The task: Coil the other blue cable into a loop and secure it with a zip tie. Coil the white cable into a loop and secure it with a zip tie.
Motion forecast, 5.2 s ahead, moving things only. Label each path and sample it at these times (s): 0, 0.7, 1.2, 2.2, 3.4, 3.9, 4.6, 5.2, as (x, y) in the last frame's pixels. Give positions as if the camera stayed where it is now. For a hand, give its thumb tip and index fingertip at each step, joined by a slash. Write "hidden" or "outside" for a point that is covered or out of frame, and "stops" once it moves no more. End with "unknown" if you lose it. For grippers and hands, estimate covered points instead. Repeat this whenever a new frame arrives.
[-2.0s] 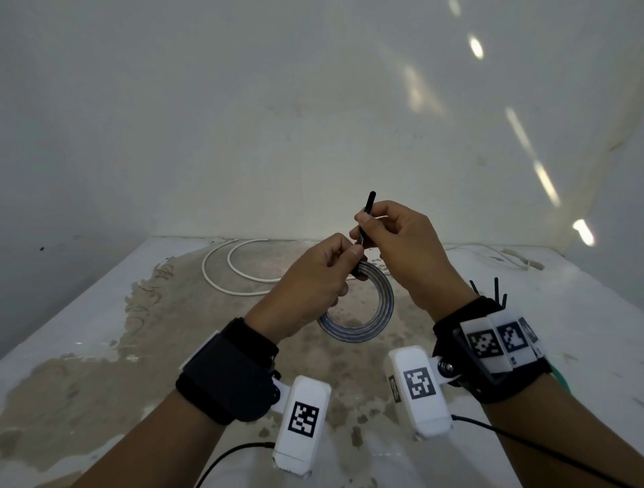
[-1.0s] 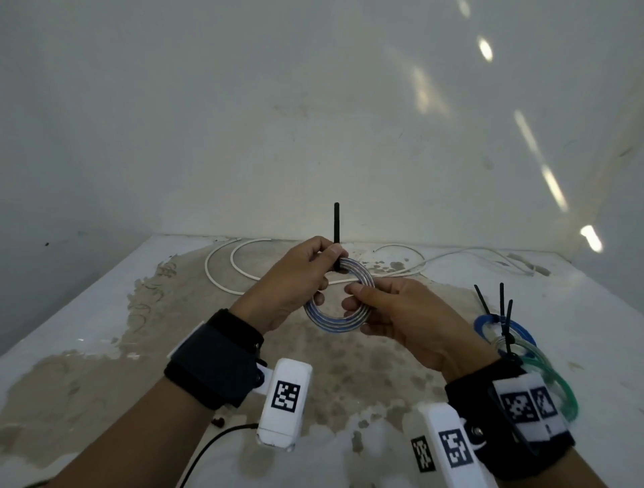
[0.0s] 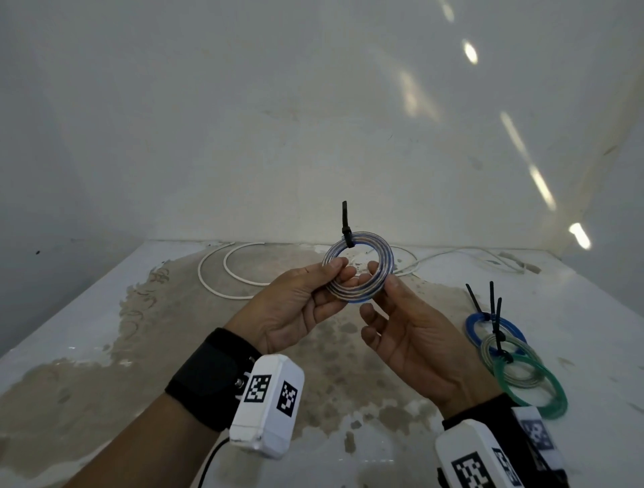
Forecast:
blue cable coil with zip tie: (358, 267) (542, 395) (552, 405) (427, 325) hidden (427, 325) stops
white cable: (247, 280) (247, 280) (247, 280) (247, 280) (247, 224) (238, 169) (265, 213) (265, 272)
left hand: (339, 263)/(353, 265) (403, 376)/(387, 371) (396, 378)/(377, 381) (371, 362)/(362, 376) (242, 235)/(256, 248) (244, 204)/(240, 216) (284, 248)/(294, 241) (276, 266)/(299, 272)
right hand: (386, 280)/(365, 267) (518, 406)/(511, 400) (520, 420)/(512, 409) (424, 336)/(434, 341) (280, 241)/(283, 247) (301, 216)/(308, 188) (341, 223)/(327, 241) (314, 287)/(303, 295)

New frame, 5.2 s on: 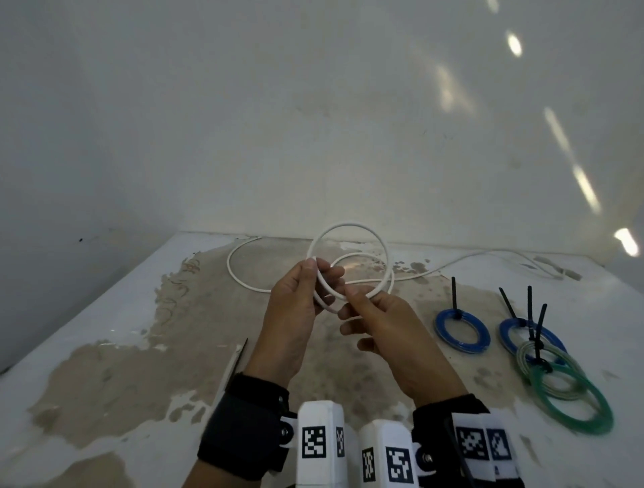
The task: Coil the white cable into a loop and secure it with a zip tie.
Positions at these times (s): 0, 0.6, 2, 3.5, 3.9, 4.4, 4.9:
white cable: (349, 264) (350, 285) (316, 242) (294, 252) (344, 271) (331, 267) (326, 274)
left hand: (311, 261)/(334, 268) (325, 259)/(326, 263) (283, 224)/(299, 229) (250, 221)/(263, 227) (298, 253)/(310, 263) (272, 241)/(287, 248) (271, 247)/(279, 243)
right hand: (349, 284)/(338, 291) (337, 256)/(333, 259) (369, 267)/(351, 295) (370, 301)/(358, 300) (392, 259)/(372, 256) (400, 268)/(379, 263) (412, 279)/(389, 274)

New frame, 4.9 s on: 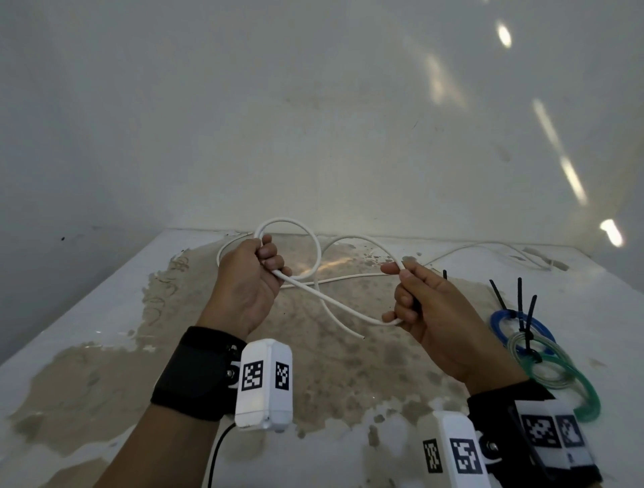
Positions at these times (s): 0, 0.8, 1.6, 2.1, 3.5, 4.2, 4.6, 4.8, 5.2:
white cable: (317, 270) (344, 278) (356, 291) (369, 275) (360, 267) (329, 237) (346, 251) (349, 255) (353, 263)
left hand: (260, 243)/(268, 238) (324, 243)/(327, 272) (341, 233)/(339, 271) (323, 221)/(332, 233) (328, 230)/(347, 244) (281, 220)/(297, 233) (305, 223)/(315, 247) (310, 223)/(318, 247) (320, 228)/(325, 253)
right hand: (404, 273)/(381, 269) (384, 233)/(360, 234) (371, 252)/(369, 271) (402, 241)/(390, 257) (387, 245)/(367, 225) (385, 236)/(362, 236) (386, 230)/(366, 212) (383, 226)/(370, 200) (389, 224)/(370, 202)

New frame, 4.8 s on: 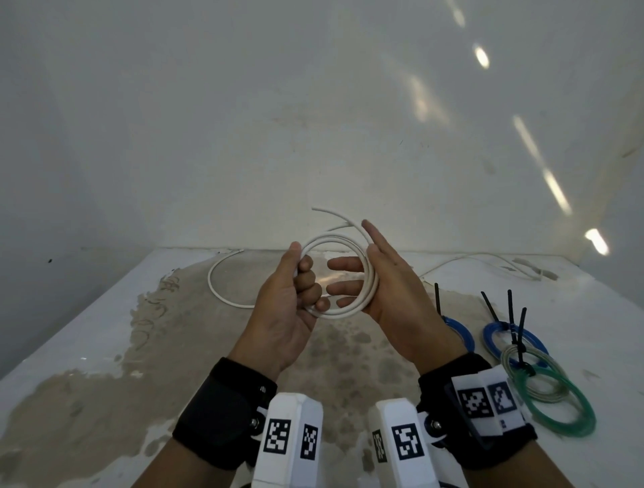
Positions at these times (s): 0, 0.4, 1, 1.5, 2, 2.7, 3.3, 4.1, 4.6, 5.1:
white cable: (337, 274) (341, 282) (344, 292) (344, 290) (341, 302) (321, 316) (210, 310) (175, 337) (246, 325) (325, 311)
black zip tie: hidden hidden hidden hidden hidden hidden (191, 422) (224, 402) (259, 280) (324, 273)
left hand: (298, 243)/(306, 267) (308, 248)/(313, 273) (313, 251)/(315, 276) (314, 253)/(322, 277) (317, 239)/(335, 273) (310, 258)/(314, 286) (197, 254)/(194, 285) (161, 280)/(157, 312) (233, 271)/(240, 303) (310, 256)/(315, 283)
right hand: (371, 245)/(357, 219) (376, 242)/(357, 221) (368, 253)/(349, 247) (368, 248)/(364, 256) (359, 256)/(352, 261) (329, 263)/(318, 271) (264, 262)/(250, 280) (234, 379)/(250, 381) (309, 256)/(302, 250) (342, 300)/(339, 291)

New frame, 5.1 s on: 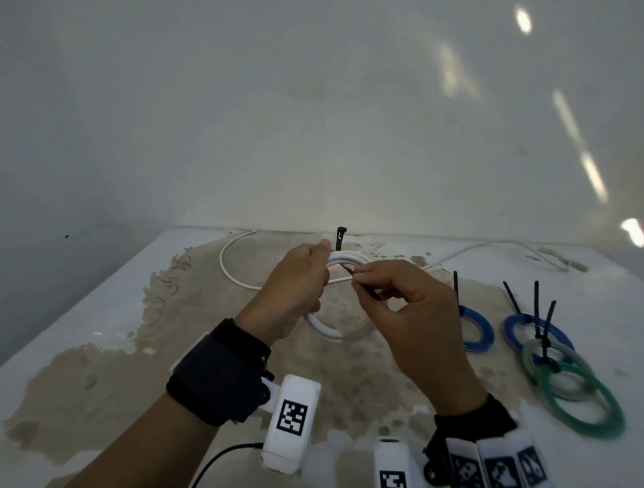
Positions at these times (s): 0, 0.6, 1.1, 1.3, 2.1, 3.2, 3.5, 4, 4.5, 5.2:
white cable: (340, 297) (371, 299) (371, 304) (364, 304) (351, 301) (351, 319) (352, 319) (348, 334) (360, 324) (369, 311)
black zip tie: (343, 257) (383, 250) (381, 267) (369, 263) (352, 266) (353, 282) (355, 282) (368, 261) (370, 244) (376, 226)
left hand: (325, 238)/(331, 267) (366, 247)/(385, 259) (362, 239)/(381, 266) (360, 240)/(376, 265) (350, 244)/(371, 244) (356, 242)/(382, 270) (362, 243)/(382, 267) (365, 265)/(382, 291) (369, 253)/(375, 282) (375, 236)/(370, 266)
right hand: (359, 286)/(356, 276) (391, 279)/(378, 265) (387, 244)/(390, 234) (373, 240)/(377, 227) (363, 244)/(361, 230) (367, 246)/(364, 259) (371, 242)/(365, 251) (380, 208)/(380, 215) (369, 225)/(359, 236) (373, 207)/(361, 214)

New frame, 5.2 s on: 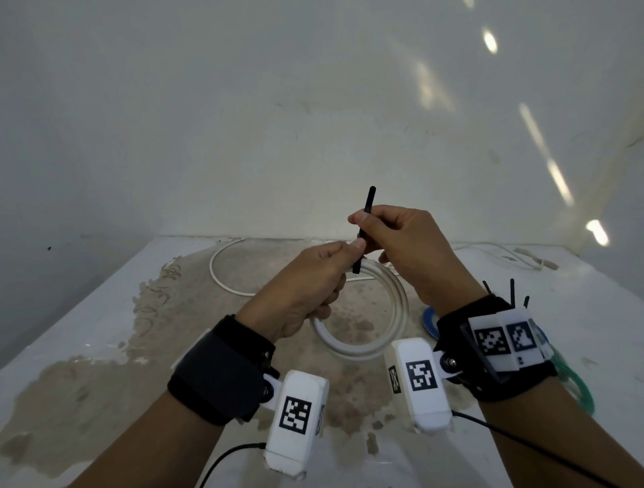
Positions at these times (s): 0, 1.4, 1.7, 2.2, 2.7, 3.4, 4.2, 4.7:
white cable: (359, 310) (362, 284) (377, 277) (426, 293) (455, 339) (455, 337) stops
black zip tie: (364, 229) (343, 228) (366, 224) (409, 251) (449, 304) (444, 303) (438, 302) (438, 302)
long white cable: (357, 279) (357, 279) (357, 279) (357, 279) (357, 279) (319, 286) (231, 282) (279, 316)
left hand: (363, 240)/(359, 267) (343, 225)/(351, 244) (344, 253)/(359, 261) (359, 275)/(367, 278) (352, 285)/(365, 294) (286, 274)/(292, 283) (216, 274)/(224, 284) (246, 245)/(262, 252)
right hand: (360, 213)/(349, 220) (389, 283)/(371, 279) (412, 274)/(389, 265) (430, 300)/(416, 288) (444, 357)/(447, 365) (333, 288)/(334, 297) (253, 285)/(255, 287) (303, 284)/(305, 268)

